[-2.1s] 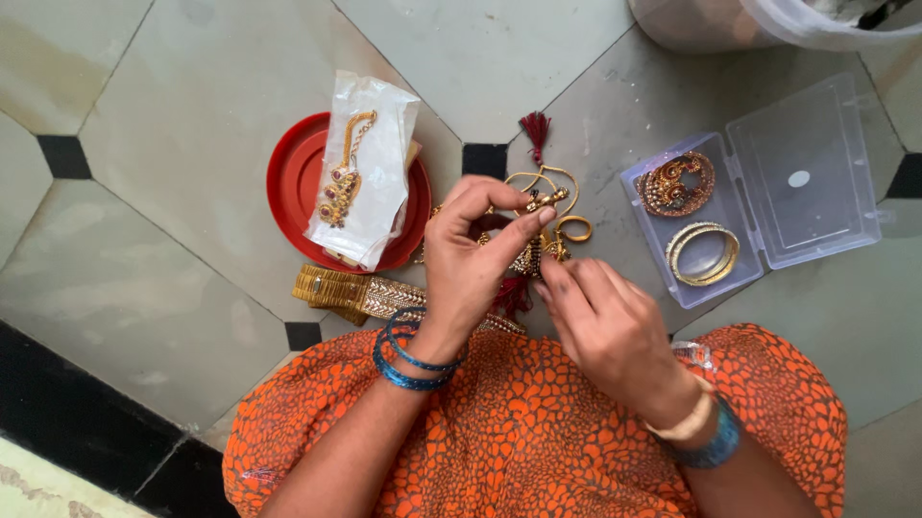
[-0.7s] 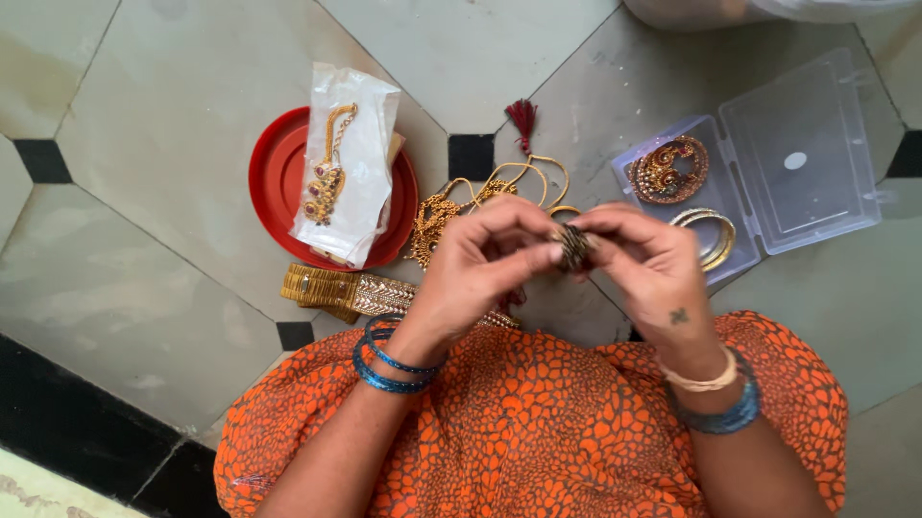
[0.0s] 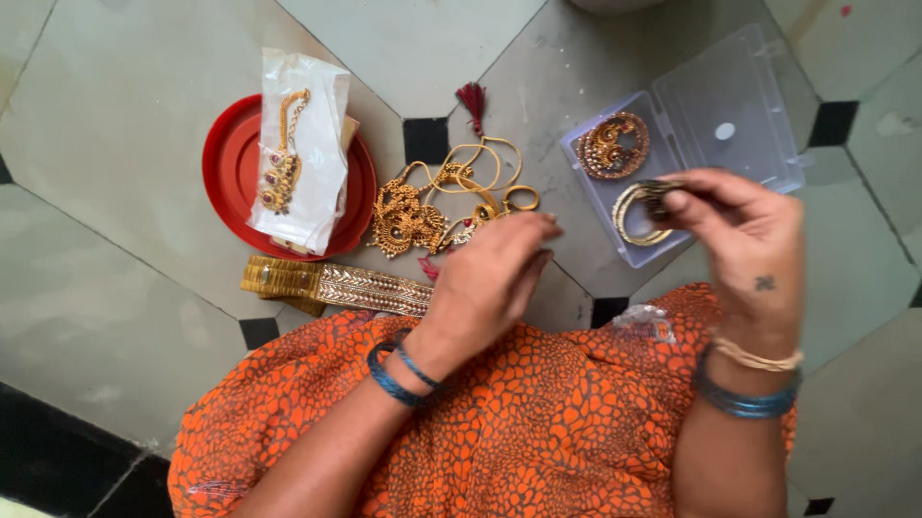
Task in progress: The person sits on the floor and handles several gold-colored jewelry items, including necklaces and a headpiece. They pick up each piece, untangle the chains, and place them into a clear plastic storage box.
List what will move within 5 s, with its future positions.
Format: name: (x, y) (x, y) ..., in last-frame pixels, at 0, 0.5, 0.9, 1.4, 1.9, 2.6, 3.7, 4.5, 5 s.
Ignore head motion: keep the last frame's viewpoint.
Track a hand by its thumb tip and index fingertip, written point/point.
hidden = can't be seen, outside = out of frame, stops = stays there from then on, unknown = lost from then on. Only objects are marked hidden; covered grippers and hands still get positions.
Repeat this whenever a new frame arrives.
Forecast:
black and gold beaded chain: (658, 204) (637, 224) (644, 224) hidden hidden hidden (642, 241) stops
gold pendant necklace with maroon tassel cord: (439, 201) (439, 201) (439, 201) (439, 201) (449, 227) (519, 225) (552, 141) (518, 189) (511, 208)
left hand: (543, 261)/(550, 231) (479, 228)/(492, 199) (400, 201)/(411, 188) (426, 229)/(432, 213) (454, 255)/(446, 225) (487, 246)/(476, 207) (345, 156)/(331, 102) (538, 229)/(543, 209) (530, 225)/(511, 210)
right hand: (671, 197)/(666, 180) (655, 222)/(648, 205) (668, 219)/(657, 199) (588, 210)/(601, 197) (583, 204)/(592, 194) (611, 200)/(603, 188) (706, 191)/(710, 158) (586, 252)/(592, 209) (587, 256)/(583, 222)

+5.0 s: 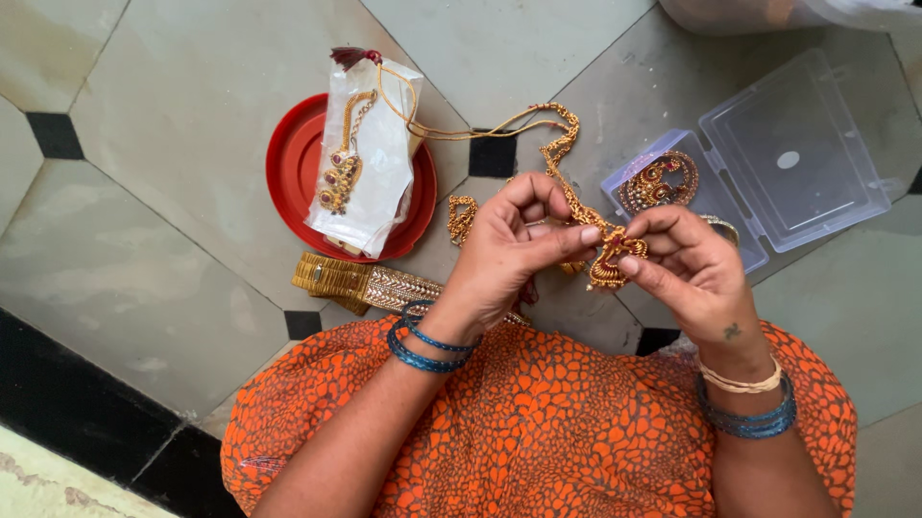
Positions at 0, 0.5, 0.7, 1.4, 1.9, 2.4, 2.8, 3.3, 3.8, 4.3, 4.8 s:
gold pendant necklace with maroon tassel cord: (579, 206) (581, 198) (600, 209) (612, 216) (554, 289) (539, 287) (527, 267) (481, 241) (482, 238) (532, 261) (549, 267)
left hand: (580, 228)/(562, 211) (585, 234)/(571, 214) (590, 237)/(577, 211) (611, 261)/(626, 230) (411, 117)/(441, 91) (281, 100)/(308, 66) (255, 116)/(296, 143) (198, 241)/(249, 269) (377, 113)/(279, 75) (504, 208)/(516, 185) (531, 280)/(529, 252)
right hand: (633, 264)/(631, 230) (622, 263)/(615, 224) (632, 254)/(628, 211) (656, 279)/(655, 226) (627, 355)/(598, 315) (601, 338)/(573, 311) (612, 328)/(591, 310) (532, 289)/(526, 258) (528, 273)/(532, 258) (546, 287)/(546, 278) (573, 275)/(560, 261)

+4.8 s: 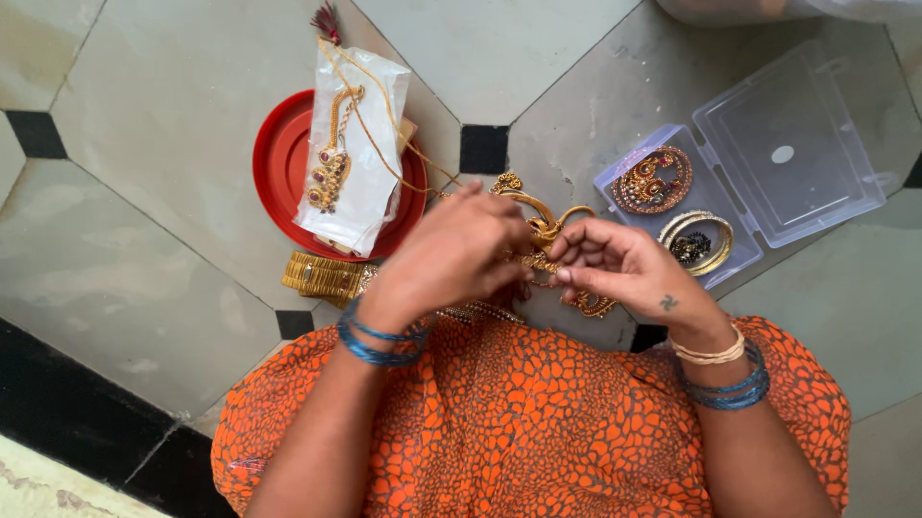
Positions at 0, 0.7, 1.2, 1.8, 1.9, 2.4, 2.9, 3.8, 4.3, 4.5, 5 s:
gold pendant necklace with maroon tassel cord: (545, 262) (544, 213) (537, 212) (560, 239) (570, 242) (581, 235) (578, 230) (497, 198) (537, 236) (543, 242) (526, 249)
left hand: (526, 275)/(523, 246) (412, 161)/(417, 145) (266, 66)/(272, 51) (542, 256)/(580, 183) (528, 250)/(550, 192) (533, 186)/(523, 151) (530, 201)/(535, 181) (145, 85)/(140, 57) (526, 280)/(523, 281) (565, 263)/(591, 260) (494, 194)/(512, 152)
right hand: (568, 270)/(555, 256) (591, 238)/(581, 222) (574, 241)/(573, 220) (576, 247)/(583, 203) (598, 230)/(589, 211) (639, 214)/(618, 201) (638, 222)/(621, 205) (553, 283)/(578, 247) (588, 286)/(579, 280) (592, 300)/(577, 283) (592, 318)/(581, 313)

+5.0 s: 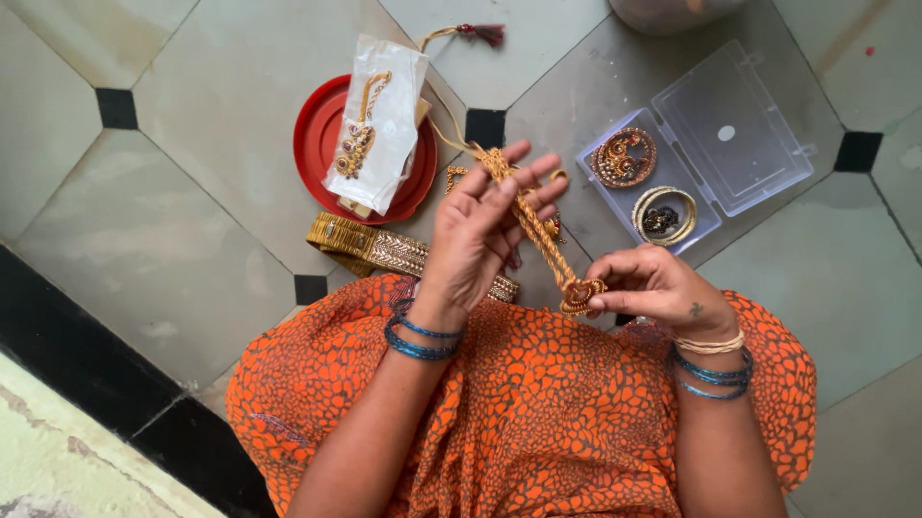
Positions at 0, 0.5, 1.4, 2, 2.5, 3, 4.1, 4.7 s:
gold pendant necklace with maroon tassel cord: (536, 233) (529, 221) (517, 246) (602, 263) (558, 272) (556, 262) (578, 231) (620, 242)
gold necklace with fluffy red tassel: (494, 230) (494, 230) (494, 230) (494, 230) (494, 230) (494, 230) (494, 230) (515, 212)
left hand: (508, 177)/(525, 141) (521, 169)/(551, 137) (487, 145)/(528, 130) (595, 276)/(591, 294) (575, 225)/(572, 190) (574, 222)/(572, 214) (311, 99)/(318, 90) (565, 259)/(559, 252)
right hand: (596, 303)/(586, 298) (567, 303)/(564, 279) (557, 341)/(579, 329) (646, 206)/(630, 192) (616, 209)/(606, 200) (575, 233)/(590, 212) (627, 227)/(623, 216) (670, 212)/(660, 203)

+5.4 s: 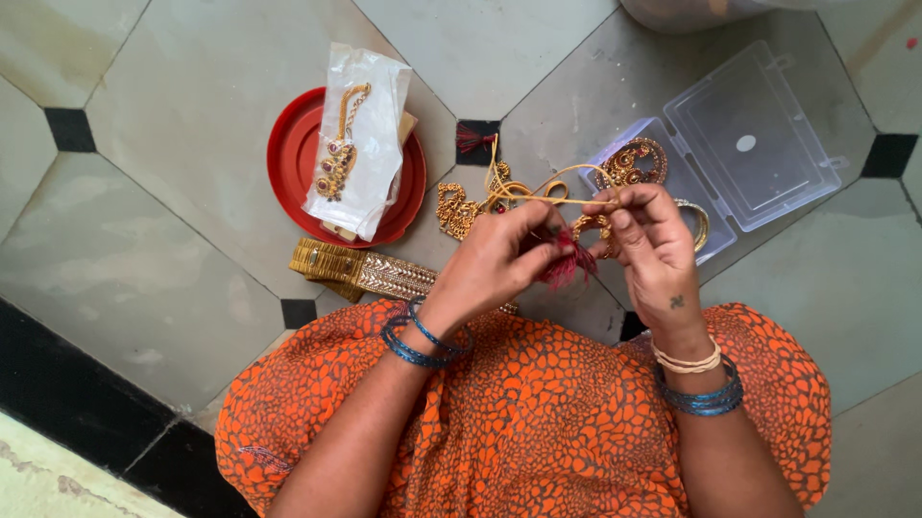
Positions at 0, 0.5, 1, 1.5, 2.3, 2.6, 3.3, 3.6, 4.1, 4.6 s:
gold pendant necklace with maroon tassel cord: (594, 226) (583, 242) (585, 258) (560, 232) (570, 227) (561, 228) (525, 210) (528, 229) (576, 214) (580, 201)
gold necklace with fluffy red tassel: (526, 230) (501, 213) (466, 205) stops
left hand: (556, 247)/(559, 235) (482, 181)/(499, 163) (573, 261)/(598, 215) (504, 180)/(515, 197) (565, 235)/(562, 218) (549, 215)/(556, 199) (412, 135)/(415, 116) (381, 132)/(388, 120) (451, 137)/(442, 111) (582, 261)/(571, 227)
right hand: (620, 212)/(617, 200) (646, 213)/(638, 206) (601, 258)/(593, 239) (587, 265)/(581, 239) (592, 236)/(589, 220) (570, 253)/(571, 229) (587, 274)/(570, 233) (586, 277)/(576, 241) (597, 244)/(591, 218) (602, 233)/(595, 212)

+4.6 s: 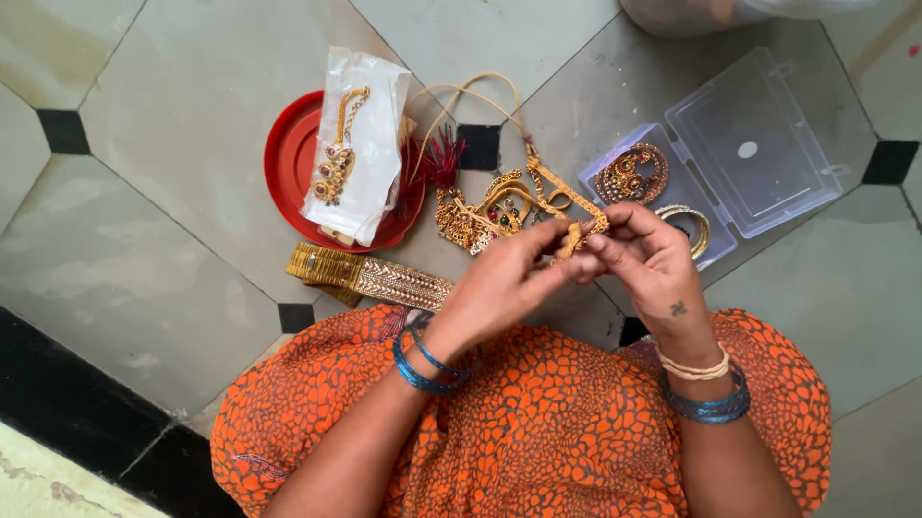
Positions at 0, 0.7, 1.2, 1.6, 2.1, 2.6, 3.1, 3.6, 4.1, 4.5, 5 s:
gold pendant necklace with maroon tassel cord: (579, 206) (604, 213) (582, 214) (597, 221) (613, 218) (605, 203) (609, 214) (598, 212) (587, 215) (578, 215) (575, 214)
left hand: (581, 267)/(570, 233) (571, 255)/(591, 217) (569, 263)/(573, 243) (569, 272)/(560, 257) (572, 267)/(587, 211) (570, 241)/(563, 219) (564, 244)/(559, 232) (561, 230)/(567, 230) (574, 264)/(586, 190) (571, 241)/(582, 182) (567, 245)/(581, 221)
right hand: (602, 238)/(595, 217) (627, 234)/(622, 210) (605, 240)/(597, 230) (614, 225)/(613, 213) (654, 212)/(658, 170) (631, 219)/(651, 146) (607, 228)/(646, 149) (631, 214)/(645, 147) (620, 213)/(612, 167) (592, 262)/(582, 239) (646, 236)/(628, 228)

